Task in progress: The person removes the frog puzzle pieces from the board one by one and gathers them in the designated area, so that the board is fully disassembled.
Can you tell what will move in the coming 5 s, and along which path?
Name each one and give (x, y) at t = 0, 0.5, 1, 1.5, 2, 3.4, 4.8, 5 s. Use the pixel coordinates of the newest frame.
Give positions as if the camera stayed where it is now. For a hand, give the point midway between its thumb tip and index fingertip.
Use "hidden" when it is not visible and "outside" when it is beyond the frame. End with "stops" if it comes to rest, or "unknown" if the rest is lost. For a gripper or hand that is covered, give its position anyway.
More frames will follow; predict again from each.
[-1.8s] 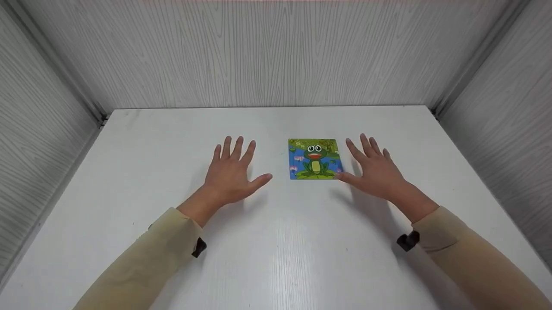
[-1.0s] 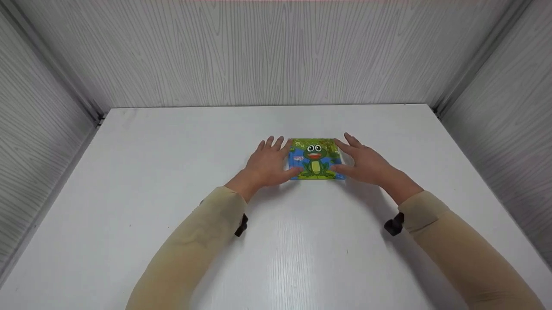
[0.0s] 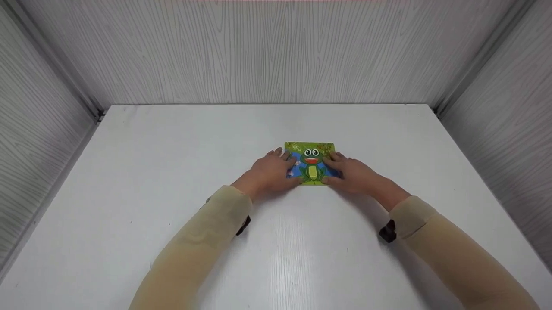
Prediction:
frog puzzle board: (311, 164) (303, 177) (296, 190) (292, 202) stops
green and brown corner puzzle piece: (324, 150) (318, 162) (312, 172) (308, 183) stops
frog eyes puzzle piece: (310, 152) (303, 164) (297, 175) (291, 186) (289, 189) hidden hidden hidden
green and blue corner puzzle piece: (296, 151) (287, 163) (279, 174) (273, 186) (270, 189) hidden hidden hidden
blue and green edge puzzle piece: (323, 164) (315, 178) (310, 191) (306, 203) stops
left hand: (295, 164) (286, 179) (279, 193) (273, 207) (270, 210) (305, 180) (301, 184) (302, 184)
right hand: (319, 164) (313, 179) (306, 191) (303, 204) (307, 214) (308, 213) unknown

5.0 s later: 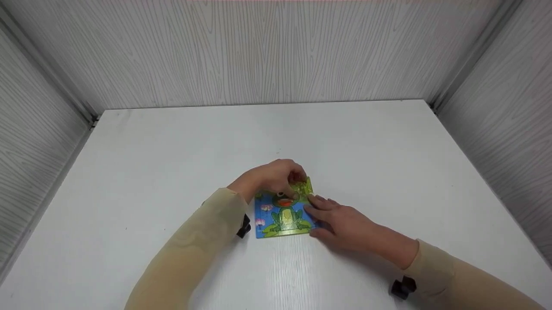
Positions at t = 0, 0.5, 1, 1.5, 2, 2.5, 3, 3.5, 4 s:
green and brown corner puzzle piece: (302, 189) (302, 189) (302, 189) (302, 189) (300, 186) (275, 171) (238, 161) stops
left hand: (298, 185) (299, 186) (298, 186) (298, 182) (297, 182) (271, 168) (233, 158) stops

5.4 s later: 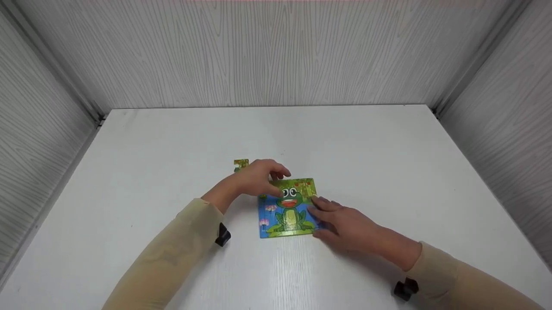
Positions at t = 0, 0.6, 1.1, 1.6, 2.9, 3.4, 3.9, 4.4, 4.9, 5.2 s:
frog eyes puzzle piece: (289, 190) (289, 190) (289, 190) (290, 190) (289, 189) (288, 190) (287, 186) (261, 165) (233, 154) (223, 155)
left hand: (283, 181) (287, 187) (288, 188) (287, 188) (288, 188) (287, 187) (284, 181) (257, 162) (230, 151) (220, 152)
right hand: (307, 216) (307, 216) (301, 214) (294, 214) unknown

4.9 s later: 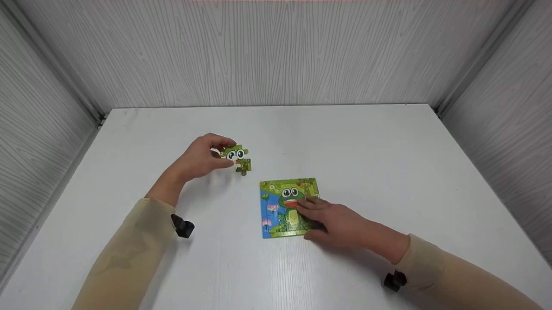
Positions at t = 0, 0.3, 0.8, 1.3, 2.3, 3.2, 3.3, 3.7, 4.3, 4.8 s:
frog eyes puzzle piece: (235, 153) (225, 154) (219, 159) (218, 162) stops
left hand: (232, 151) (221, 152) (215, 155) (214, 159) (215, 162) (215, 162) (215, 162) (211, 156) (252, 167) (271, 182)

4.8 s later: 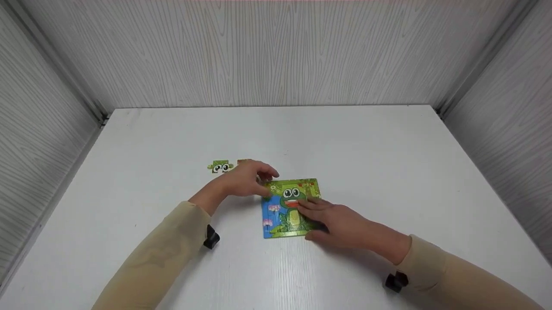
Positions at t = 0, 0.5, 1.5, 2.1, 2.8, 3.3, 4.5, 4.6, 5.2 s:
green and blue corner puzzle piece: (274, 191) (274, 191) (274, 191) (275, 190) (274, 191) (261, 177) (196, 164) (195, 165) (193, 168)
left hand: (273, 182) (275, 187) (275, 189) (276, 188) (275, 188) (257, 173) (190, 159) stops
right hand: (298, 218) (298, 218) (284, 220) unknown

